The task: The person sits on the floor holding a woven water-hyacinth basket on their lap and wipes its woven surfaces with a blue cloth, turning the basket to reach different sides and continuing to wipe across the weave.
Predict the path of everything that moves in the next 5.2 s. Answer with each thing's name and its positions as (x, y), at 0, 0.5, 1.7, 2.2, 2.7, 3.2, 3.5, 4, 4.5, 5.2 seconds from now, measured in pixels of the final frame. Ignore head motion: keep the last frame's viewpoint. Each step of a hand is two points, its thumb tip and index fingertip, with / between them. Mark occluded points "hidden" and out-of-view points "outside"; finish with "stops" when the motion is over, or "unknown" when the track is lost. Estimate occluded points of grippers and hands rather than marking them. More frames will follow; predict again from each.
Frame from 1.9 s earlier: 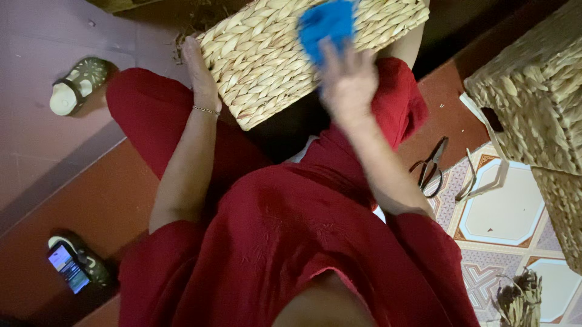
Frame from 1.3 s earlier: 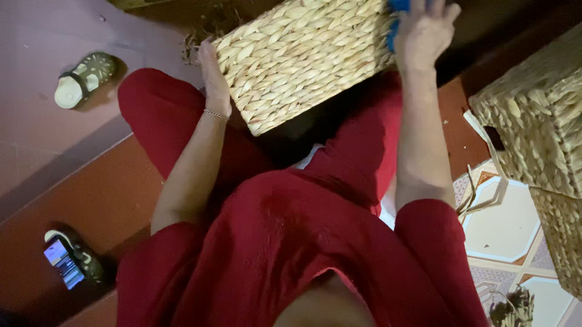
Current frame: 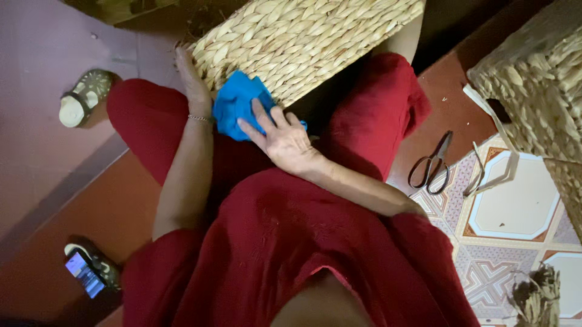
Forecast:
woven water-hyacinth basket: (305, 44) (295, 50) outside outside (256, 23) (252, 33) (258, 23) (257, 37) (263, 26) (258, 22)
blue cloth: (244, 106) (417, 13) outside (208, 50) (183, 7) outside (148, 77) outside (175, 105) (172, 150)
left hand: (178, 47)/(177, 38) (171, 47)/(183, 44) (211, 55)/(219, 57) outside (96, 2)/outside (125, 7)/(158, 8) (118, 6)/(151, 11) (124, 12)/(153, 8) (125, 13)/(156, 10) (131, 10)/(157, 13)
right hand: (270, 130)/(248, 115) (422, 11)/outside (346, 33)/outside (245, 111)/(216, 71) (218, 57)/(198, 32) outside (196, 114)/(165, 87) outside (212, 149)/(185, 119) (215, 186)/(178, 169)

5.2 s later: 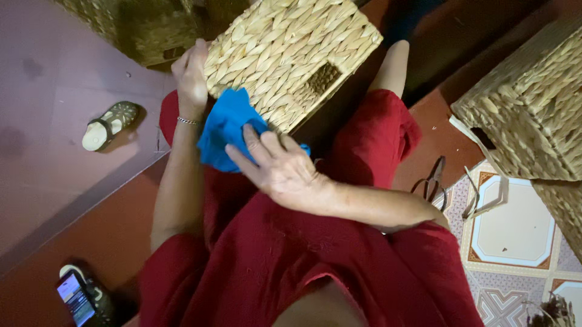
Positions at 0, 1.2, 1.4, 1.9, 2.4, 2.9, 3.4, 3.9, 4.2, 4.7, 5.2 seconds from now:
woven water-hyacinth basket: (289, 55) (278, 70) (277, 67) (283, 72) (289, 56) (288, 62) (295, 55) (296, 59) (297, 59) (291, 60) (289, 63)
blue cloth: (232, 129) (364, 40) (301, 63) (334, 50) (242, 94) outside (231, 65) (253, 54) (261, 49) (311, 17) (323, 1)
left hand: (200, 41)/(215, 46) (192, 44)/(209, 53) (187, 41)/(202, 52) (195, 42)/(212, 50) (182, 39)/(213, 40) (196, 44)/(218, 42) (195, 47)/(220, 47) (192, 49)/(216, 48) (195, 48)/(219, 49) stops
right hand: (258, 164)/(236, 142) (365, 56)/(369, 26) (307, 101)/(305, 77) (348, 78)/(344, 50) (268, 137)/(241, 114) outside (256, 89)/(243, 73) (274, 88)/(261, 63) (289, 75)/(273, 60) (311, 51)/(302, 40) (337, 33)/(331, 2)

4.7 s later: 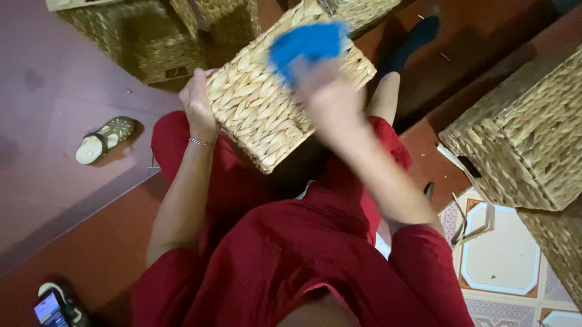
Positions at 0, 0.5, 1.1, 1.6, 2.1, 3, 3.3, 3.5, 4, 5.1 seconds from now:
woven water-hyacinth basket: (286, 86) (285, 90) (273, 93) (290, 71) (268, 74) (249, 91) (253, 88) (282, 86) (303, 99) (308, 91)
blue cloth: (306, 50) (318, 36) (352, 72) (359, 37) (301, 62) (359, 77) (353, 77) (386, 83) (357, 71) (375, 58)
left hand: (194, 72)/(215, 73) (196, 72)/(217, 72) (218, 132)/(200, 115) (226, 109)/(228, 100) (184, 105)/(192, 99) (173, 88)/(150, 72) (176, 88)/(157, 75) (208, 91)/(185, 80) (230, 98)/(217, 96) (232, 96)/(222, 89)
right hand: (305, 80)/(297, 69) (330, 64)/(325, 37) (349, 73)/(344, 63) (358, 70)/(367, 38) (298, 96)/(296, 70) (357, 72)/(366, 60) (357, 65)/(357, 56) (389, 64)/(391, 55) (357, 81)/(368, 64) (351, 66)/(367, 61)

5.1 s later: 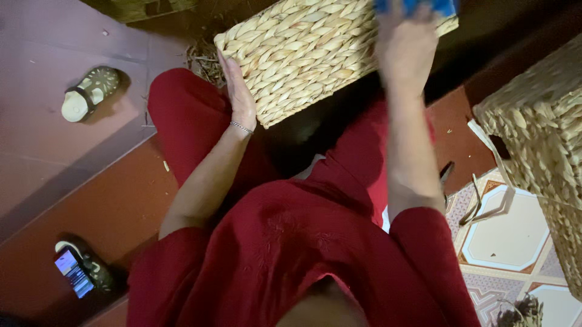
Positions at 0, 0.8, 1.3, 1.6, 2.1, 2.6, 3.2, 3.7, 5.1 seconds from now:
woven water-hyacinth basket: (323, 50) (323, 48) (332, 42) (329, 46) (338, 44) (326, 51) (323, 54) (322, 56) (336, 55)
blue cloth: (416, 6) (433, 3) (317, 44) (443, 9) (282, 70) (379, 51) (365, 55) (363, 57) (334, 72)
left hand: (227, 59)/(215, 45) (228, 57)/(218, 40) (231, 57)/(218, 42) (232, 57)/(221, 43) (231, 60)/(223, 46) (232, 56)/(220, 42) (231, 58)/(220, 44) (233, 58)/(221, 47) (314, 75)/(334, 63)
right hand: (382, 16)/(404, 9) (409, 6)/outside (320, 73)/(313, 58) (424, 16)/outside (295, 111)/(279, 92) (407, 44)/(416, 15) (372, 67)/(401, 29) (379, 62)/(398, 36) (344, 78)/(354, 50)

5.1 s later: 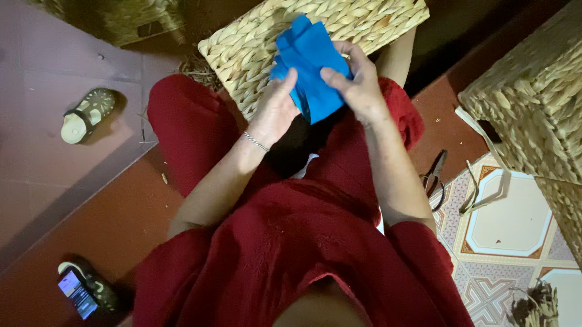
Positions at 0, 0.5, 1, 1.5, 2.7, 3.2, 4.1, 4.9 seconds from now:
woven water-hyacinth basket: (305, 41) (305, 41) (305, 41) (305, 41) (305, 41) (305, 41) (302, 52) (299, 56)
blue cloth: (311, 68) (297, 65) (299, 126) (305, 93) (319, 91) (322, 95) (404, 34) (322, 32)
left hand: (290, 72)/(310, 61) (289, 77)/(289, 58) (308, 112)/(311, 80) (281, 118)/(293, 75) (287, 95)/(291, 98) (292, 97)/(318, 99) (211, 68)/(205, 56) (225, 70)/(203, 52)
right hand: (321, 73)/(328, 47) (295, 116)/(309, 78) (315, 131)/(301, 82) (323, 109)/(327, 77) (396, 83)/(365, 45) (336, 110)/(322, 122) (408, 33)/(414, 21) (349, 59)/(348, 44)

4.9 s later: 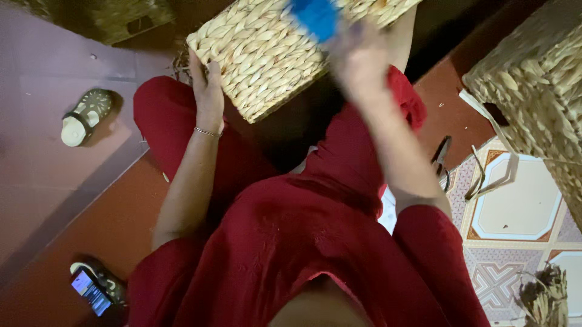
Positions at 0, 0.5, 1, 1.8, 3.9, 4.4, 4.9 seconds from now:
woven water-hyacinth basket: (291, 44) (302, 37) (299, 36) (290, 47) (293, 47) (295, 43) (303, 33)
blue cloth: (314, 16) (218, 47) outside (401, 15) (275, 17) (350, 4) outside
left hand: (215, 62)/(192, 45) (206, 65)/(193, 52) (236, 74)/(194, 46) (233, 76)/(192, 48) (234, 82)/(192, 55) (249, 92)/(196, 49) (241, 95)/(216, 70)
right hand: (344, 44)/(342, 28) (260, 60)/(260, 48) outside (397, 18)/(415, 1) (292, 36)/(297, 31) unknown

